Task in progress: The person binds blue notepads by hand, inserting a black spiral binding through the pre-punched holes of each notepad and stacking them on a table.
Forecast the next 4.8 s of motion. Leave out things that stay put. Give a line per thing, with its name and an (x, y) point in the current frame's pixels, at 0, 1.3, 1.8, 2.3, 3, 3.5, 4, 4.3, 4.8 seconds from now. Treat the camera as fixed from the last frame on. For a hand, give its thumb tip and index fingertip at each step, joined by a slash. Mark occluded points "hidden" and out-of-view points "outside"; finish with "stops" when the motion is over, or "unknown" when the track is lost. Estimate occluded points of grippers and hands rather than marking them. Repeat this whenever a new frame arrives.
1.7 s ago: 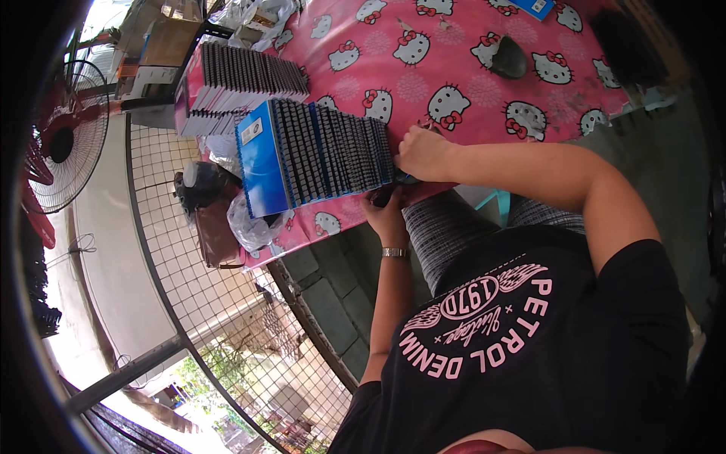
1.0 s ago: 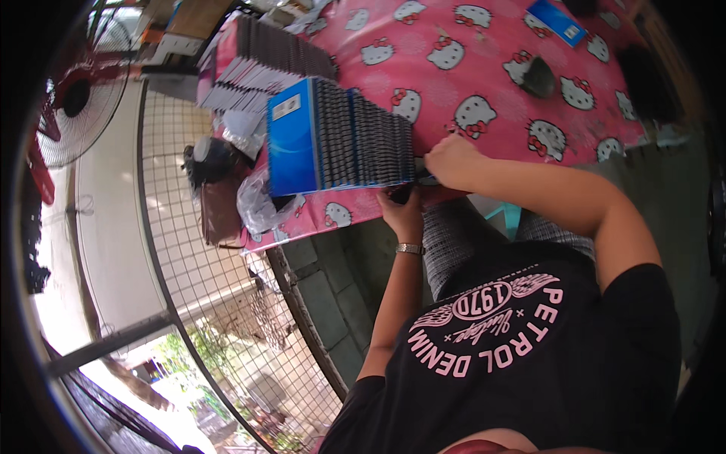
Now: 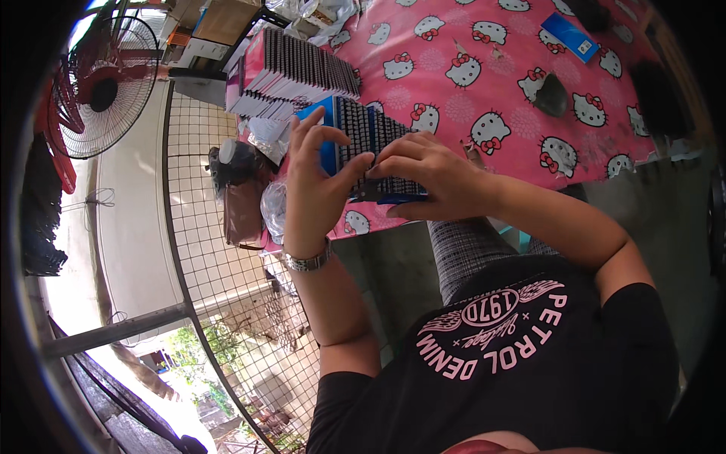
blue-handled cutting pliers: (391, 197) (420, 204) (418, 187) (418, 187) (420, 187) (424, 183) (425, 184) (426, 196) (424, 193)
left hand: (364, 156)/(345, 143) (353, 169)/(345, 151) (351, 167)/(344, 151) (352, 167)/(345, 151) (348, 167)/(342, 153) (346, 168)/(341, 153) stops
right hand: (395, 214)/(376, 177) (406, 201)/(401, 189) (412, 202)/(404, 183) (418, 202)/(403, 183) (419, 200)/(408, 180) (426, 195)/(412, 172) (427, 196)/(414, 179) (420, 204)/(415, 198) (425, 204)/(417, 199)

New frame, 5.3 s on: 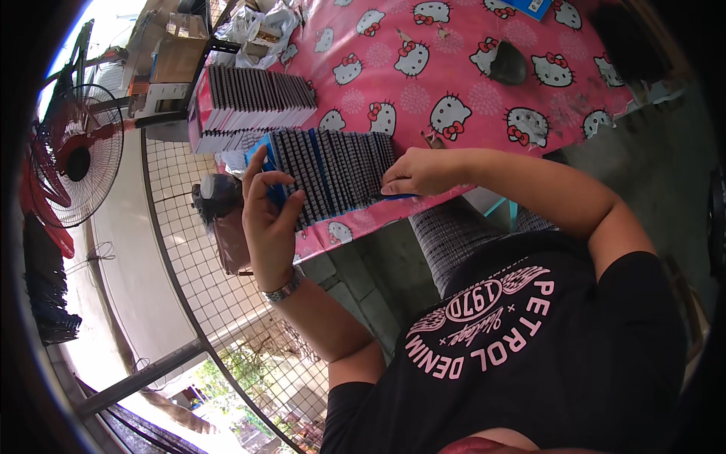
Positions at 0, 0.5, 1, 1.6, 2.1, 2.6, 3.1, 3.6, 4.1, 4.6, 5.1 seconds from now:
blue-handled cutting pliers: (395, 194) (394, 193) (399, 189) (397, 188) (399, 186) (401, 181) (416, 193) (418, 191) (405, 187) (406, 183) (411, 182)
right hand: (392, 205)/(388, 199) (400, 209)/(383, 189) (397, 195)/(390, 178) (400, 202)/(385, 184) (401, 200)/(389, 187) (401, 201)/(395, 191) (402, 201)/(400, 192) (406, 196)/(409, 188) (412, 199)/(394, 181) (407, 195)/(397, 183) (412, 193)/(404, 179)

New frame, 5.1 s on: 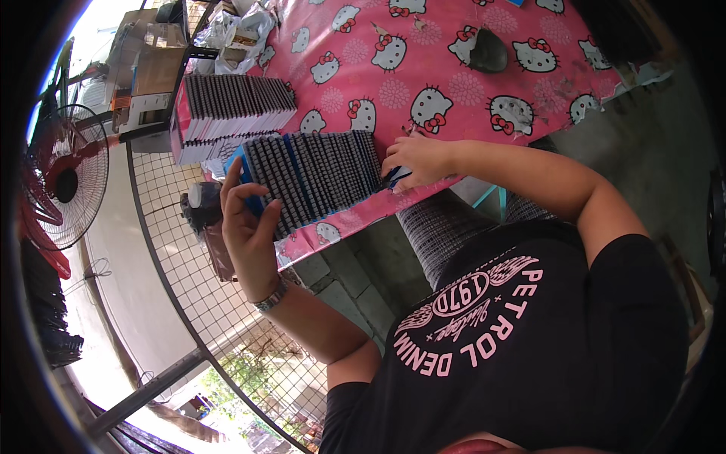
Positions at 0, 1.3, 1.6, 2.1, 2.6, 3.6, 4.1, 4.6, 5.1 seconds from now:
left hand: (275, 204)/(262, 193) (378, 203)/(377, 176) (368, 208)/(372, 181) (358, 225)/(363, 193) (406, 270)/(388, 247) (398, 234)/(373, 215) (404, 228)/(369, 208) (411, 226)/(374, 200) (416, 221)/(375, 195)
right hand: (397, 189)/(388, 176) (415, 187)/(401, 167) (409, 190)/(394, 169) (403, 195)/(387, 179) (400, 191)/(388, 177) (402, 188)/(395, 178) (404, 188)/(395, 173) stops

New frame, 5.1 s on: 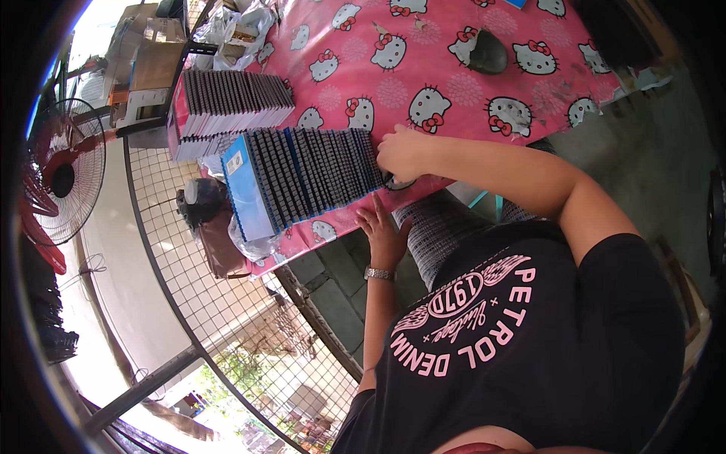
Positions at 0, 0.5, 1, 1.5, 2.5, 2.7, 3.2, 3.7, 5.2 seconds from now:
stack of blue spiral notepads: (296, 177) (296, 177) (296, 177) (296, 177) (294, 172) (295, 160) (310, 167) (314, 157) (295, 174)
blue-handled cutting pliers: (390, 179) (393, 178) (390, 179) (398, 177) (437, 122) (439, 116) (439, 116) (439, 116) (311, 189)
left hand: (411, 220)/(371, 193) (414, 221)/(380, 192) (414, 223)/(379, 193) (418, 221)/(382, 190) (314, 194)/(321, 176) (323, 181)/(332, 160) (349, 197)/(353, 176) (342, 186)/(341, 172) (255, 209)/(262, 188)
right hand: (401, 184)/(396, 171) (405, 182)/(394, 170) (401, 187)/(394, 174) (405, 186)/(396, 172) (394, 152)/(390, 133) (373, 150)/(369, 137) (360, 104)/(355, 117) (393, 166)/(393, 141) (306, 212)/(314, 179)

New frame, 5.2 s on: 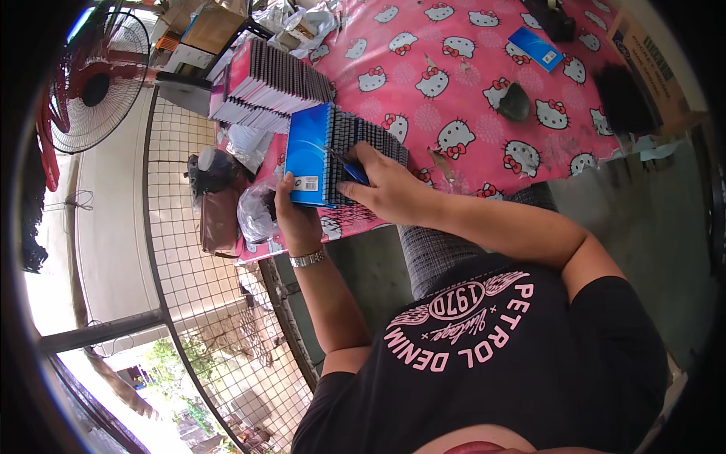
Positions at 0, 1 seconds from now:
blue-handled cutting pliers: (352, 169) (364, 180)
left hand: (286, 178)/(296, 163) (340, 208)/(336, 210)
right hand: (342, 187)/(354, 164) (387, 164)/(374, 149)

